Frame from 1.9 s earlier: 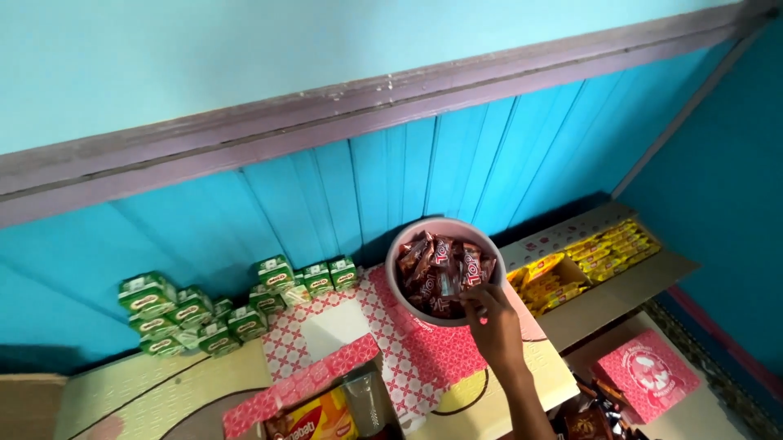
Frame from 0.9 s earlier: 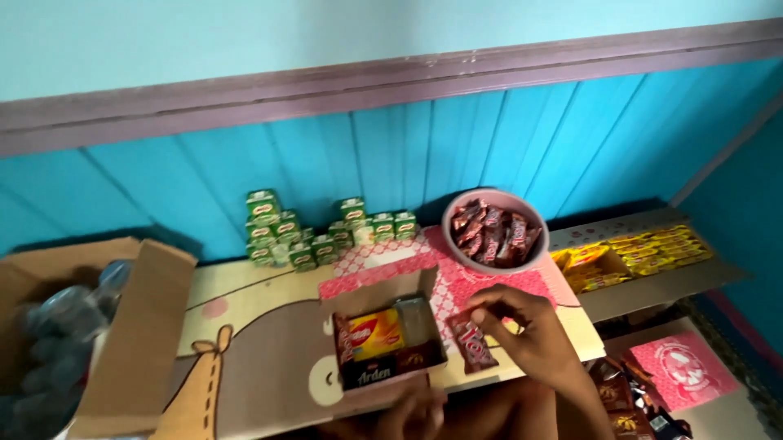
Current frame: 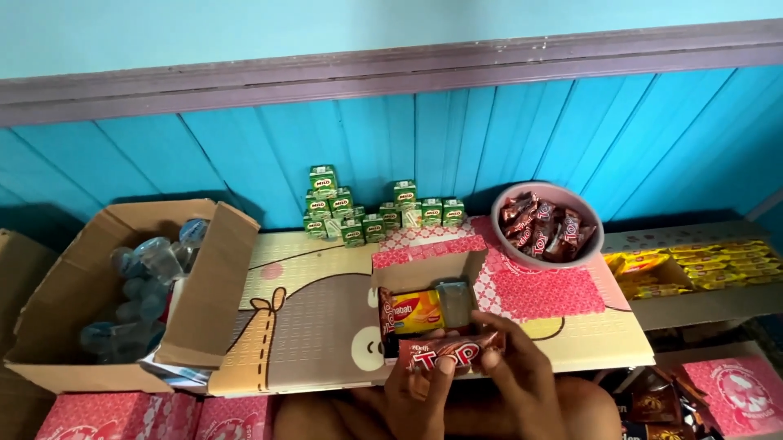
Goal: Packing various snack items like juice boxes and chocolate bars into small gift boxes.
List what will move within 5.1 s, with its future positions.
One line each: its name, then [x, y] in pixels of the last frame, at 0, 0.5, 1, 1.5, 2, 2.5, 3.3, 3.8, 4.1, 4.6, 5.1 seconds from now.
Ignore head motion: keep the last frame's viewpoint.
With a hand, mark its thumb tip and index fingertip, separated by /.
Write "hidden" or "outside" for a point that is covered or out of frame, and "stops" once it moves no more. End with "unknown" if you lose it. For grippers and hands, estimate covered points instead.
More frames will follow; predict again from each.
brown Top chocolate bar: [448, 354] [445, 357] [444, 362] [443, 359] [443, 351] [448, 350] [450, 337] [433, 333] [422, 341] [419, 334] [424, 332]
left hand: [446, 365]/[426, 338] [441, 356]/[442, 338] [430, 356]/[436, 340] [418, 352]/[431, 338] [431, 358]/[430, 325] [421, 354]/[432, 329] [428, 354]/[398, 316] [442, 354]/[427, 332] [423, 363]/[413, 333] [402, 355]/[393, 331] [401, 355]/[402, 325]
right hand: [488, 355]/[479, 315] [486, 349]/[466, 345] [480, 347]/[458, 340] [477, 346]/[456, 336] [472, 353]/[467, 356] [484, 343]/[465, 345] [489, 335]/[467, 321] [446, 353]/[438, 322] [429, 389]/[423, 324] [458, 357]/[463, 313] [463, 356]/[464, 324]

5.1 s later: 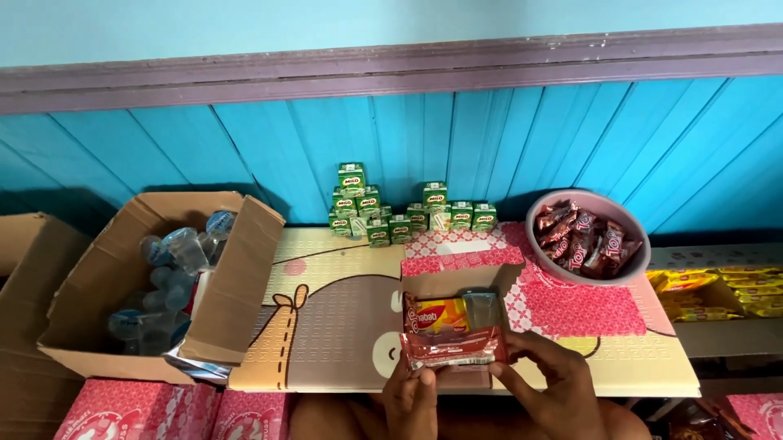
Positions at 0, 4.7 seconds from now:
brown Top chocolate bar: [454, 348] [475, 367]
left hand: [430, 373]/[430, 338] [439, 392]/[440, 362]
right hand: [495, 376]/[497, 342] [513, 394]/[490, 379]

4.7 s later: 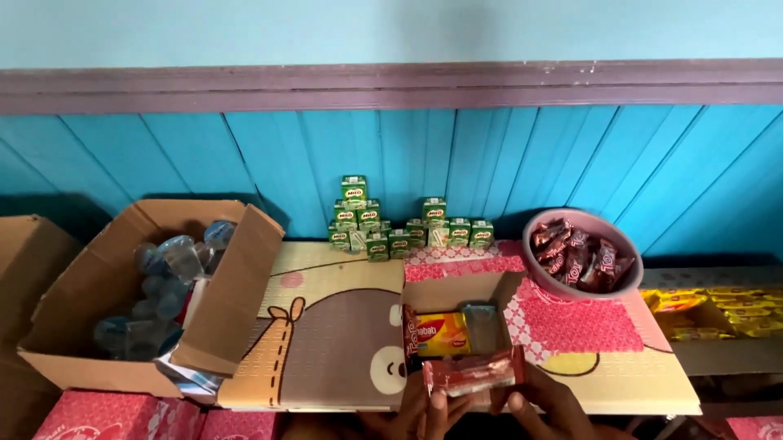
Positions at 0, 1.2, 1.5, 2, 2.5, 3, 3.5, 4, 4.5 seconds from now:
brown Top chocolate bar: [473, 373] outside outside outside outside [439, 436] [438, 435] outside outside
left hand: [438, 397]/[439, 369] outside outside outside outside outside/[423, 437] outside/[425, 436] outside outside
right hand: [512, 399]/[488, 386] outside outside outside outside outside/[441, 426] [447, 436]/[440, 421] outside outside

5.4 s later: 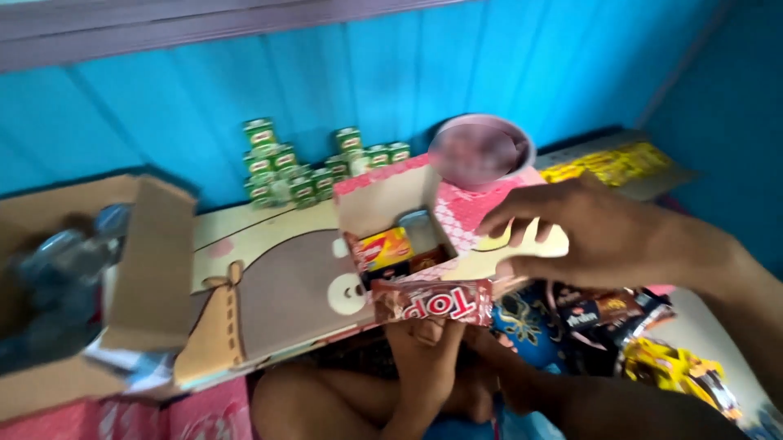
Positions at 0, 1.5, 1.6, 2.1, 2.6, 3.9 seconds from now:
brown Top chocolate bar: [433, 303] [421, 237] [421, 244] [421, 246] [421, 249] [393, 247]
left hand: [461, 322]/[426, 301] [396, 253]/[388, 246] [402, 264]/[395, 254] [405, 267]/[380, 249] [400, 261]/[386, 254] [390, 264]/[368, 243]
right hand: [507, 288]/[489, 239] [439, 213]/[432, 209] [443, 229]/[437, 216] [451, 232]/[447, 218] [428, 247]/[436, 213] [422, 225]/[413, 225]

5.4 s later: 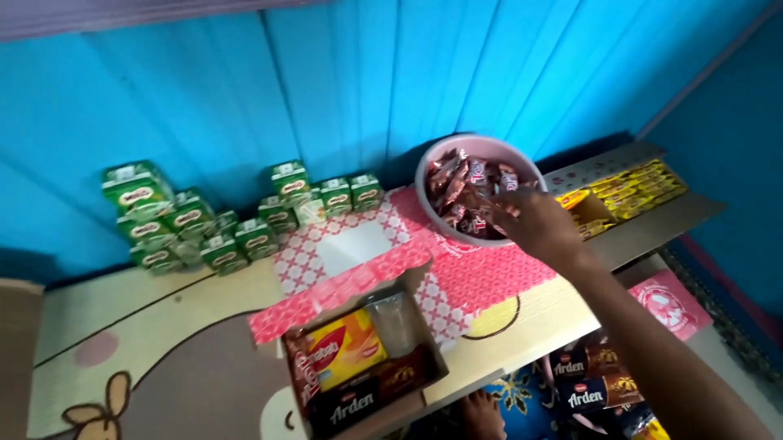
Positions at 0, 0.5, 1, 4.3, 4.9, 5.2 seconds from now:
brown Top chocolate bar: [487, 205] [501, 211] [466, 199] stops
small yellow snack packet: hidden hidden hidden [408, 283] [255, 404] [266, 417]
right hand: [496, 217]/[495, 212] [542, 216]/[542, 199] [697, 378]/[689, 361] [463, 283]/[394, 265] [319, 402]/[295, 359] [331, 395]/[316, 356]

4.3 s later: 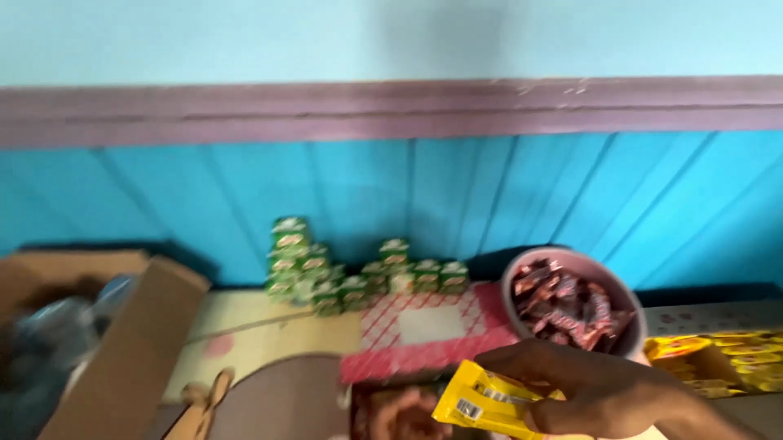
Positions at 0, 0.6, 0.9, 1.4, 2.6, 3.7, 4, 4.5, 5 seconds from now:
small yellow snack packet: [492, 402] outside outside outside outside outside outside outside outside
right hand: [544, 423]/[481, 379] outside/[380, 432] outside/[393, 436] outside outside outside outside outside outside

